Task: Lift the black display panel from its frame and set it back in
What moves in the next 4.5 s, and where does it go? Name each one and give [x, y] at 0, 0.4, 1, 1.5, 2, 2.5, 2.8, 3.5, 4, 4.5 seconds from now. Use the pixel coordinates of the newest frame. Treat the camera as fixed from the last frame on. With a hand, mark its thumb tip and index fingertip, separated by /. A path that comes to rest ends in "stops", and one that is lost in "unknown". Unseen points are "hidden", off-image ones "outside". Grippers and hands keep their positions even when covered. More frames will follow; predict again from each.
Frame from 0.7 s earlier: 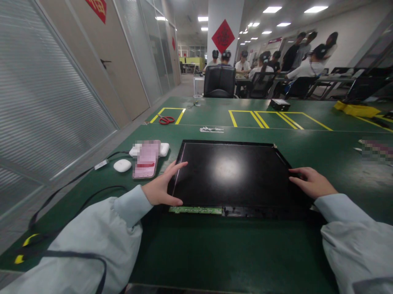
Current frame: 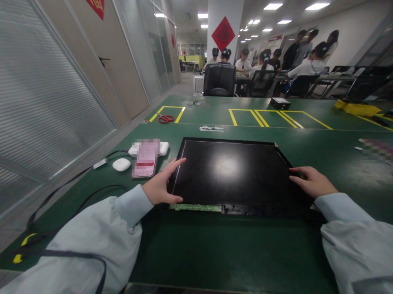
left hand: [181, 199]/[183, 160] [181, 199]/[184, 160] [182, 198]/[185, 162] [182, 187]/[185, 163] [182, 192]/[186, 165] [178, 178]/[181, 161] [181, 176]/[177, 159] [177, 169]/[175, 157] [184, 169]/[179, 157] [180, 171]/[180, 160]

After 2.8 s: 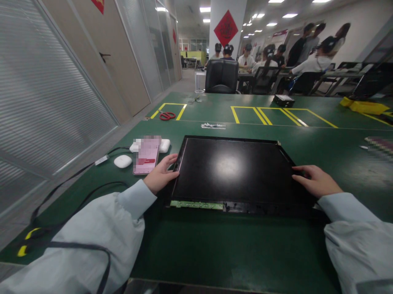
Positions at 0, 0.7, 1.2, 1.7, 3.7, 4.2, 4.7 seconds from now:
left hand: [182, 173]/[179, 156] [178, 166]/[176, 155] [186, 166]/[180, 155] [182, 168]/[182, 157] [170, 170]/[171, 149] [174, 166]/[175, 154] [173, 162]/[179, 158]

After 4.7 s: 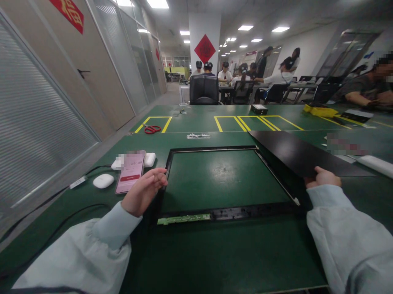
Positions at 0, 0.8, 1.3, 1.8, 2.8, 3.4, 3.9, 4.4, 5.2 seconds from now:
black display panel: hidden [292, 151] [272, 151] [237, 164] [232, 169] [222, 175] [209, 170] [213, 173] [217, 175]
left hand: [157, 176]/[165, 172] [172, 239]/[186, 195] [174, 235]/[187, 200] [165, 184]/[166, 168] [171, 188]/[171, 171] [167, 180]/[172, 173] [156, 174]/[159, 162] [163, 178]/[165, 166] [171, 179]/[172, 170]

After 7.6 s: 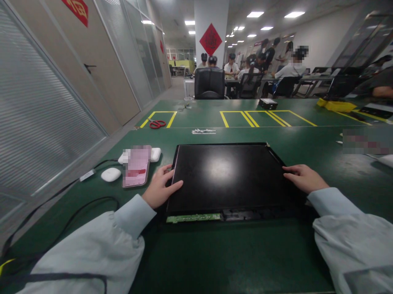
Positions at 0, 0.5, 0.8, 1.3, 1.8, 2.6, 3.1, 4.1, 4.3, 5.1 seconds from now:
left hand: [181, 182]/[181, 173] [182, 184]/[178, 173] [183, 184]/[178, 173] [183, 185]/[179, 173] [183, 186]/[177, 176] [177, 192]/[182, 180] [179, 211]/[186, 203] [177, 209]/[187, 203] [177, 209]/[186, 203] [181, 211]/[186, 204]
right hand: [283, 173]/[281, 172] [283, 174]/[281, 172] [284, 174]/[281, 172] [284, 173]/[281, 172] [284, 174]/[282, 173] [284, 173]/[283, 170] [284, 174]/[282, 170] [292, 177]/[283, 171] [295, 177]/[284, 171] [291, 175]/[283, 171]

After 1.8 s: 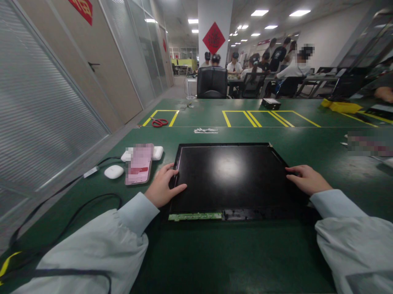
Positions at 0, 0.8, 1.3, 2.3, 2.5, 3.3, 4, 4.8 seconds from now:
left hand: [185, 185]/[179, 174] [179, 191]/[184, 178] [181, 209]/[188, 201] [179, 208]/[189, 201] [179, 208]/[188, 202] [182, 210]/[187, 203] [176, 185]/[178, 170] [175, 180]/[173, 164]
right hand: [286, 175]/[284, 174] [287, 174]/[285, 171] [286, 175]/[284, 171] [295, 178]/[285, 171] [298, 178]/[287, 172] [293, 176]/[285, 172] [287, 174]/[285, 173] [287, 174]/[285, 173]

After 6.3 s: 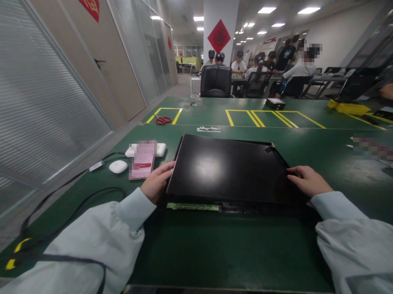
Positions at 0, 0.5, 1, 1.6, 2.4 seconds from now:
left hand: [179, 171]/[180, 163] [179, 178]/[183, 168] [178, 171]/[181, 162] [175, 175]/[179, 159] [173, 179]/[176, 157]
right hand: [286, 175]/[286, 173] [287, 176]/[286, 173] [287, 175]/[286, 173] [287, 175]/[286, 173] [289, 166]/[289, 165]

